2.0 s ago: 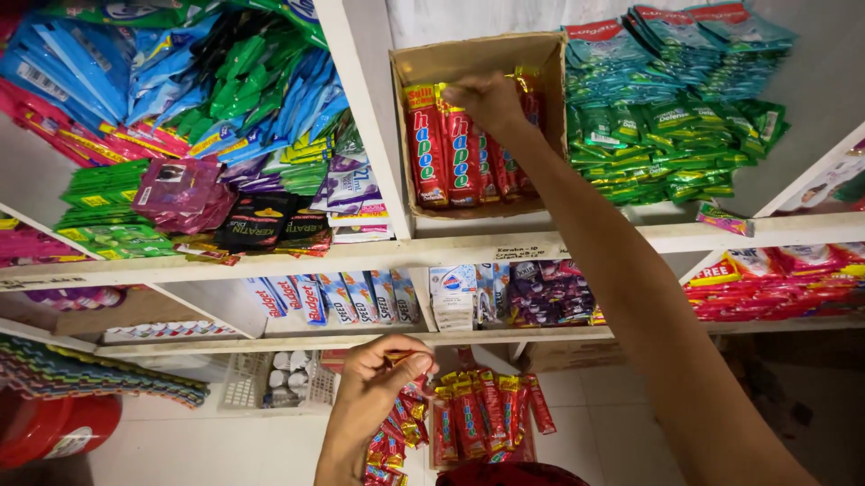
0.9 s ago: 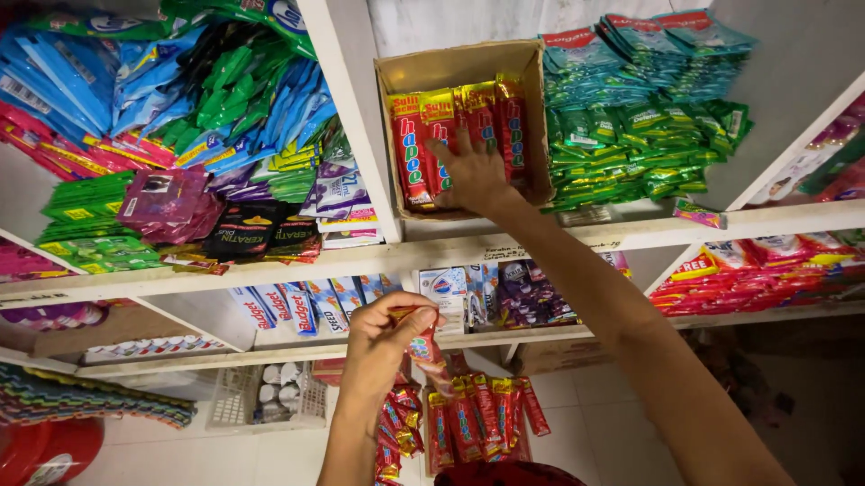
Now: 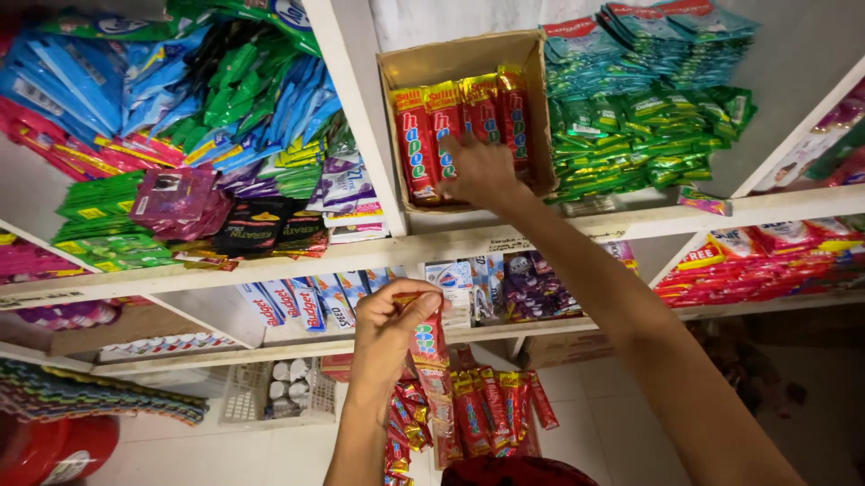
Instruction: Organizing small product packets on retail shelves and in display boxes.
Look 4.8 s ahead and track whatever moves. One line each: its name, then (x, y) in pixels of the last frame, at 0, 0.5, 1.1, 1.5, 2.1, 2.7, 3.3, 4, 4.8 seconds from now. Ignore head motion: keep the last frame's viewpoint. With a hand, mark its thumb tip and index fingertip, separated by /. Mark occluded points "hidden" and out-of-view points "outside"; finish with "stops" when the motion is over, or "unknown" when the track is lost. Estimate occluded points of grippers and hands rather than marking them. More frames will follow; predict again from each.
strip of red Hapee toothpaste sachets: (431, 362) (444, 316) (436, 320) (440, 365) (403, 387) (435, 387) (447, 401) (457, 397) (457, 398)
red Hapee toothpaste sachet: (447, 135) (476, 167) stops
left hand: (435, 299)/(436, 292) (439, 254)/(440, 246) (365, 226)/(369, 221) (389, 341)/(427, 312) (394, 362)/(393, 348) (427, 359)/(432, 365) (446, 389)/(448, 379) (455, 389)/(456, 381) (452, 383)/(459, 383)
right hand: (438, 190)/(448, 147) (463, 349)/(439, 322) (463, 359)/(452, 351) (444, 358)/(429, 345) (427, 341)/(414, 338) (425, 342)/(413, 338) (472, 378)/(463, 369) (465, 373)/(458, 365) (473, 378)/(463, 374)

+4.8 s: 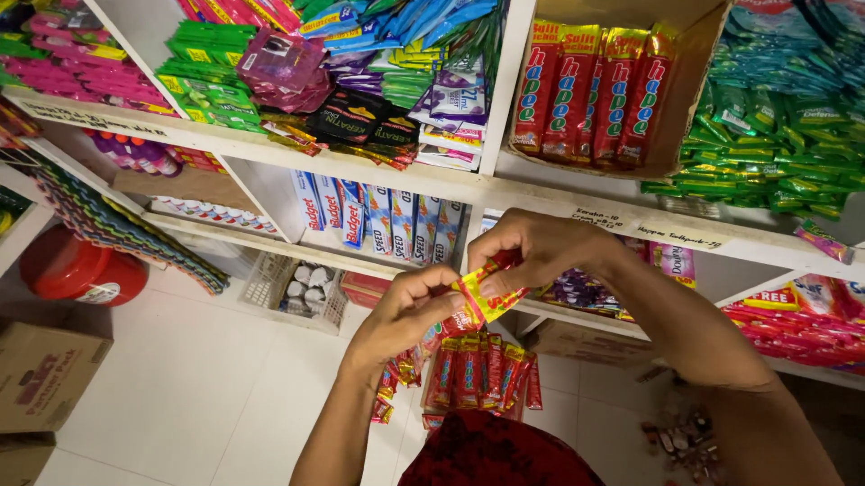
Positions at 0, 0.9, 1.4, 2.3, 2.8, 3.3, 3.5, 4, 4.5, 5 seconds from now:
strip of red Hapee toothpaste sachets: (462, 313) (469, 318) (462, 322) (451, 328) (433, 321) (495, 300) (504, 280) (502, 252) (510, 250) (509, 247)
red Hapee toothpaste sachet: hidden hidden (538, 262) (542, 272) (573, 221) (790, 153) (826, 86) (697, 38) (621, 73) (589, 81)
left hand: (461, 300)/(467, 303) (474, 296)/(479, 302) (481, 319)/(486, 315) (479, 325)/(483, 319) (460, 292)/(464, 279) (500, 269)/(502, 262) (509, 237)/(512, 226) (517, 208)/(517, 194) (517, 202)/(516, 194) (520, 196)/(518, 189)
right hand: (486, 298)/(475, 294) (492, 299)/(494, 302) (497, 312)/(492, 303) (501, 325)/(501, 315) (504, 238)/(500, 238) (514, 162)/(500, 163) (561, 100)/(540, 96) (622, 10)/(620, 7) (586, 35)/(588, 28) (576, 49)/(590, 23)

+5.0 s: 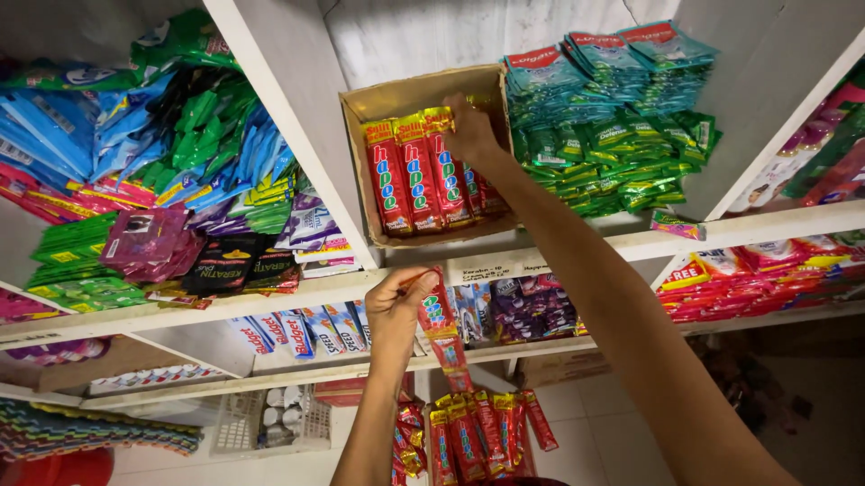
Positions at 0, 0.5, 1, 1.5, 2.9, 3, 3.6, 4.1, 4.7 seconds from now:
strip of red Hapee toothpaste sachets: (441, 327) (441, 327) (435, 331) (438, 321) (432, 386) (432, 387) (436, 395) (431, 402) (434, 402)
red Hapee toothpaste sachet: (447, 170) (443, 172) (439, 193) stops
left hand: (433, 278)/(430, 271) (432, 278)/(427, 269) (428, 268)/(424, 263) (438, 341)/(443, 335) (432, 354)/(437, 360) (430, 361)/(435, 361) (438, 366)/(441, 376) (433, 387)/(439, 377) (439, 382)/(441, 381)
right hand: (446, 130)/(449, 107) (434, 185)/(429, 141) (446, 348)/(425, 330) (427, 279)/(428, 276) (453, 362)/(453, 359) (452, 363)/(454, 356) (454, 375)/(450, 368) (457, 368)/(449, 366) (449, 378)/(449, 372)

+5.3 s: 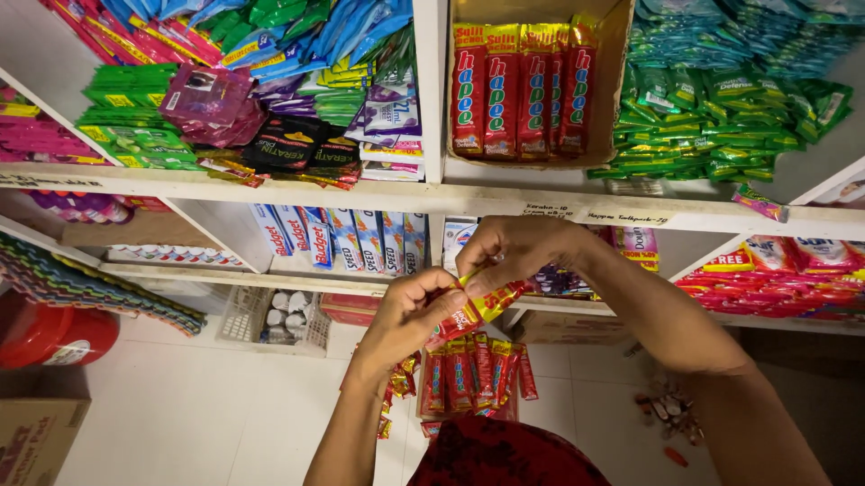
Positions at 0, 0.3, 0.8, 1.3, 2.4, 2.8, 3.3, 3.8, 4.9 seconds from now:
strip of red Hapee toothpaste sachets: (457, 319) (451, 320) (442, 316) (440, 310) (437, 288) (458, 269) (468, 268) (479, 250) (473, 242)
red Hapee toothpaste sachet: hidden hidden (522, 276) (512, 274) (671, 105) (647, 13) (625, 49) (593, 64) (629, 14)
left hand: (464, 298)/(462, 305) (458, 295)/(460, 297) (464, 298)/(464, 293) (464, 297)/(467, 294) (444, 259)/(447, 254) (458, 239)/(460, 225) (470, 234)/(473, 219) (483, 221)/(485, 205) (469, 200)/(469, 186)
right hand: (473, 297)/(479, 301) (471, 295)/(474, 297) (485, 310)/(481, 303) (477, 291)/(484, 292) (561, 94)/(555, 101) outside (537, 19)/(540, 39) (538, 19)/(537, 21) (521, 119)/(522, 71)

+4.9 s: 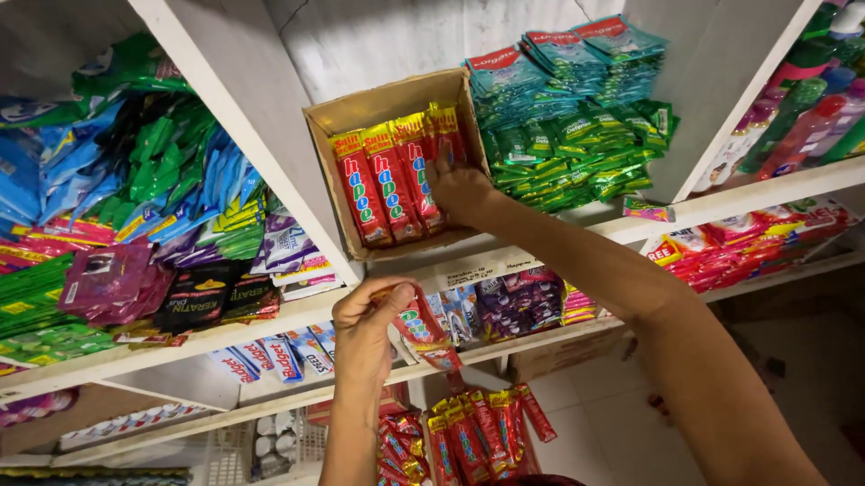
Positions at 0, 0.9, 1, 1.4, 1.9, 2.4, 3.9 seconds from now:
strip of red Hapee toothpaste sachets: (423, 331) (419, 326) (418, 328) (419, 320) (410, 297) (421, 304) (451, 359)
red Hapee toothpaste sachet: (447, 149) (433, 146) (436, 144) (442, 187) stops
left hand: (408, 293)/(405, 280) (396, 281)/(394, 271) (398, 281)/(395, 271) (396, 275)/(393, 265) (385, 242)/(385, 235) (425, 333)/(427, 317) (471, 335)/(473, 341)
right hand: (447, 198)/(434, 160) (438, 180)/(431, 172) (442, 190)/(439, 186) (443, 212)/(440, 203) (417, 330)/(411, 317) (420, 253)/(415, 251) (491, 342)/(483, 339)

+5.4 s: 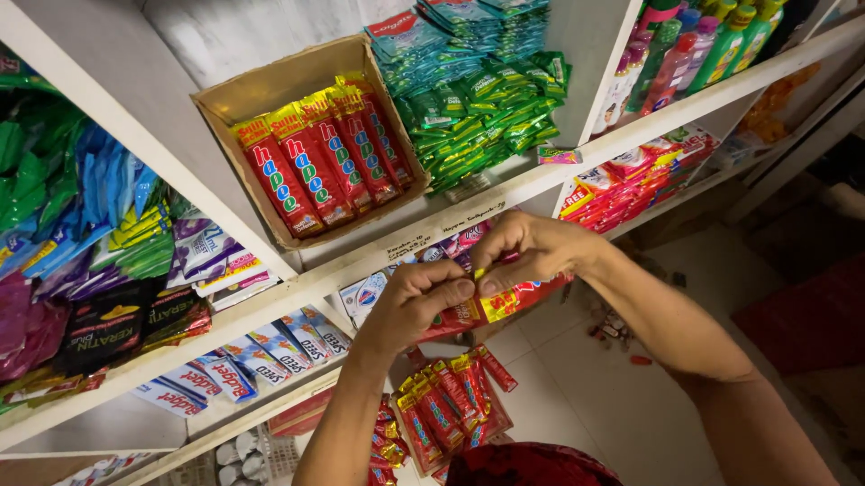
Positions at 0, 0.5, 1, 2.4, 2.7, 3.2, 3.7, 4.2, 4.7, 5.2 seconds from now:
strip of red Hapee toothpaste sachets: (451, 317) (418, 333) (416, 344) (407, 372) (399, 366) (375, 380) (385, 310) (374, 246) (383, 223) (397, 222)
red Hapee toothpaste sachet: hidden (530, 275) (524, 281) (530, 296) (520, 289) (547, 277) (427, 176) (379, 131) (373, 122) (367, 139)
left hand: (471, 290)/(467, 302) (470, 318)/(474, 310) (470, 324)/(470, 324) (452, 335)/(458, 331) (446, 331)/(450, 329) (401, 342)/(404, 339) (373, 267)/(376, 252) (368, 183)/(372, 179) (374, 155)/(375, 150) (384, 150)/(384, 144)
right hand: (487, 294)/(490, 292) (493, 315)/(488, 309) (485, 314)/(482, 313) (472, 333)/(470, 329) (466, 328)/(462, 323) (483, 300)/(486, 298) (400, 123)/(395, 122) (347, 65)/(346, 69) (345, 80)/(346, 74) (349, 97)/(354, 95)

